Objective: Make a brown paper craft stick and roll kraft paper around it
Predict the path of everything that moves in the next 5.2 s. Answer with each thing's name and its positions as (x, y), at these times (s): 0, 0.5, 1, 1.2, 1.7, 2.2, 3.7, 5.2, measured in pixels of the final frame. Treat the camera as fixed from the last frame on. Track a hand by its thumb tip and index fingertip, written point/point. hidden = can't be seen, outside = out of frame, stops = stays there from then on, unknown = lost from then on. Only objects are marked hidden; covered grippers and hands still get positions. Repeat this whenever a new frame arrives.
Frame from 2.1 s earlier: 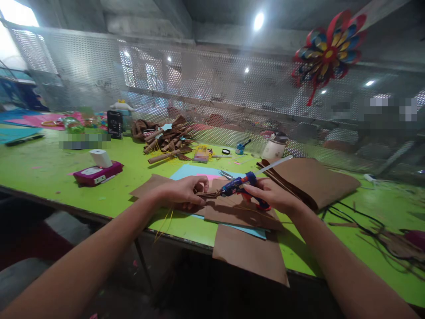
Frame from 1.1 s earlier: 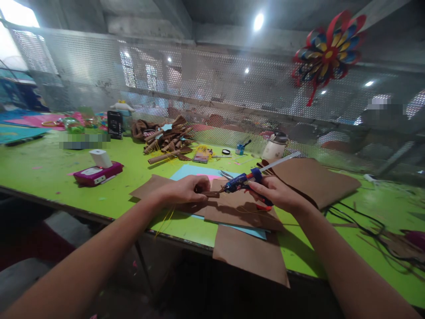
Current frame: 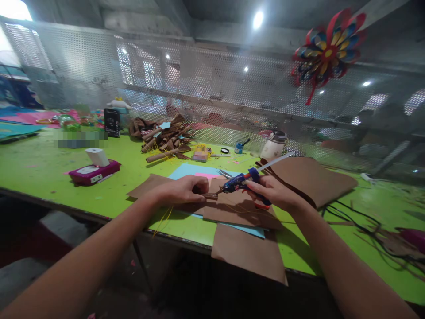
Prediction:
blue hot glue gun: (240, 181) (240, 181) (238, 182) (239, 182) (239, 182) (240, 181) (242, 183) (259, 168)
brown paper stick with yellow string: (209, 196) (209, 197) (209, 197) (209, 197) (208, 197) (208, 196) (208, 199) (204, 207)
left hand: (206, 201)/(204, 198) (203, 202)/(205, 200) (205, 201)/(203, 200) (205, 202)/(203, 200) (205, 202)/(204, 200) (205, 201)/(204, 199) (205, 202)/(203, 201) (202, 209)/(198, 206)
right hand: (246, 184)/(254, 199) (245, 185)/(253, 199) (244, 186)/(253, 199) (246, 186)/(251, 198) (244, 186)/(253, 198) (247, 186)/(252, 198) (246, 187)/(249, 201) (258, 173)/(257, 177)

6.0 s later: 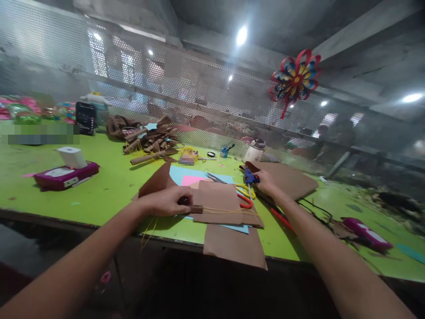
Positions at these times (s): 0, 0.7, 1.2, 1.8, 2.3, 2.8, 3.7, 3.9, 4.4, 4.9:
left hand: (194, 211)/(189, 208) (189, 211)/(189, 207) (191, 211)/(190, 207) (192, 212)/(191, 209) (193, 212)/(191, 209) (192, 210)/(193, 209) (192, 208)/(191, 209) (191, 208)/(191, 208) (193, 207)/(194, 205) (198, 207)/(202, 209)
right hand: (256, 183)/(252, 176) (254, 182)/(251, 175) (251, 176)/(249, 170) (249, 177)/(247, 174) (208, 221)/(209, 222) (209, 222)/(209, 227) (211, 212)/(212, 218) (215, 210)/(213, 214) (210, 202)/(210, 209) (209, 202)/(209, 206)

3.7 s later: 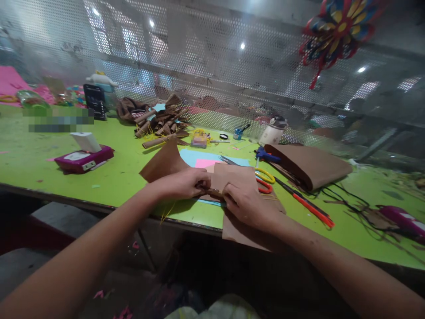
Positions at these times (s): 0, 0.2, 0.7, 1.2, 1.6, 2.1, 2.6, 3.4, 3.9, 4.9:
left hand: (207, 191)/(206, 193) (206, 191)/(205, 192) (208, 190)/(208, 189) (213, 190)/(217, 193) (213, 190)/(218, 194) (213, 191)/(219, 192) (213, 191)/(215, 192) (213, 190)/(216, 191) (216, 190)/(214, 191) (218, 187)/(216, 188)
right hand: (227, 196)/(228, 202) (231, 194)/(228, 197) (225, 186)/(225, 193) (224, 185)/(224, 189) (228, 186)/(223, 185) (220, 192)/(221, 194) (219, 192)/(221, 193) (219, 191)/(219, 192) (222, 190)/(222, 193) (222, 185)/(219, 189)

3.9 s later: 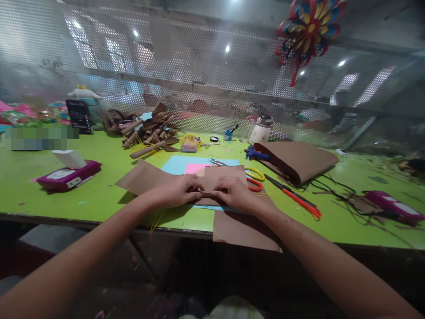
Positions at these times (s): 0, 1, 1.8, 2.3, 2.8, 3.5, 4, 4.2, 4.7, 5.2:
left hand: (205, 194)/(205, 195) (207, 192)/(207, 193) (209, 192)/(208, 192) (207, 191)/(206, 192) (207, 191)/(203, 196) (205, 189)/(203, 193) (208, 190)/(204, 192) (208, 190)/(203, 192) (204, 190)/(204, 185) (204, 191)/(204, 192)
right hand: (213, 194)/(213, 197) (212, 189)/(210, 193) (235, 185)/(233, 188) (231, 192)/(227, 190) (233, 193)/(235, 199) (239, 195)/(235, 195) (238, 190)/(239, 195) (237, 194)/(235, 194) (236, 192)/(234, 191) (238, 193)/(236, 195)

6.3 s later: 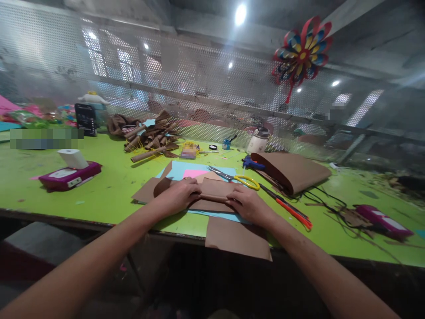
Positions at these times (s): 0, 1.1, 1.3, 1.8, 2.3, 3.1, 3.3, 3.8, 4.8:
kraft paper sheet: (216, 192) (214, 195) (218, 196) (219, 195) (216, 192) (215, 193) (214, 193) (214, 197) (212, 200)
left hand: (202, 196)/(202, 197) (200, 199)/(200, 204) (200, 199)/(199, 204) (201, 198)/(202, 202) (201, 194)/(197, 201) (201, 195)/(200, 198) (200, 195)/(198, 197) (199, 198)/(199, 201) (201, 202)/(200, 207)
right hand: (228, 201)/(227, 202) (230, 206)/(225, 199) (239, 205)/(234, 203) (237, 201)/(235, 204) (236, 199)/(238, 206) (231, 200)/(227, 201) (231, 197)/(227, 196) (233, 201)/(229, 202) (225, 208)/(214, 196)

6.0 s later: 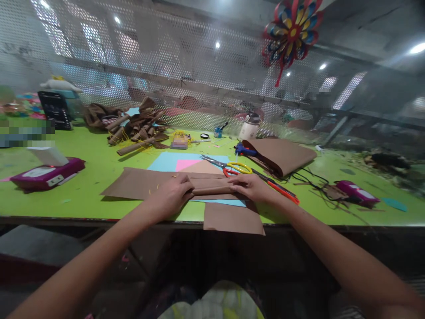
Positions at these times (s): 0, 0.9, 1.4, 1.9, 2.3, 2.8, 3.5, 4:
kraft paper sheet: (212, 187) (210, 188) (210, 186) (209, 184) (211, 181) (205, 179) (207, 165) (207, 154)
left hand: (194, 192)/(192, 193) (196, 191)/(190, 197) (195, 190)/(196, 191) (196, 186)/(192, 192) (196, 185)/(195, 187) (194, 183)/(195, 186) (196, 168)/(202, 169) (197, 146)/(198, 147)
right hand: (233, 188)/(228, 185) (229, 192)/(226, 193) (228, 188)/(224, 191) (226, 186)/(224, 188) (225, 186)/(226, 190) (218, 185)/(215, 185) (217, 172)/(213, 165) (221, 163)/(222, 163)

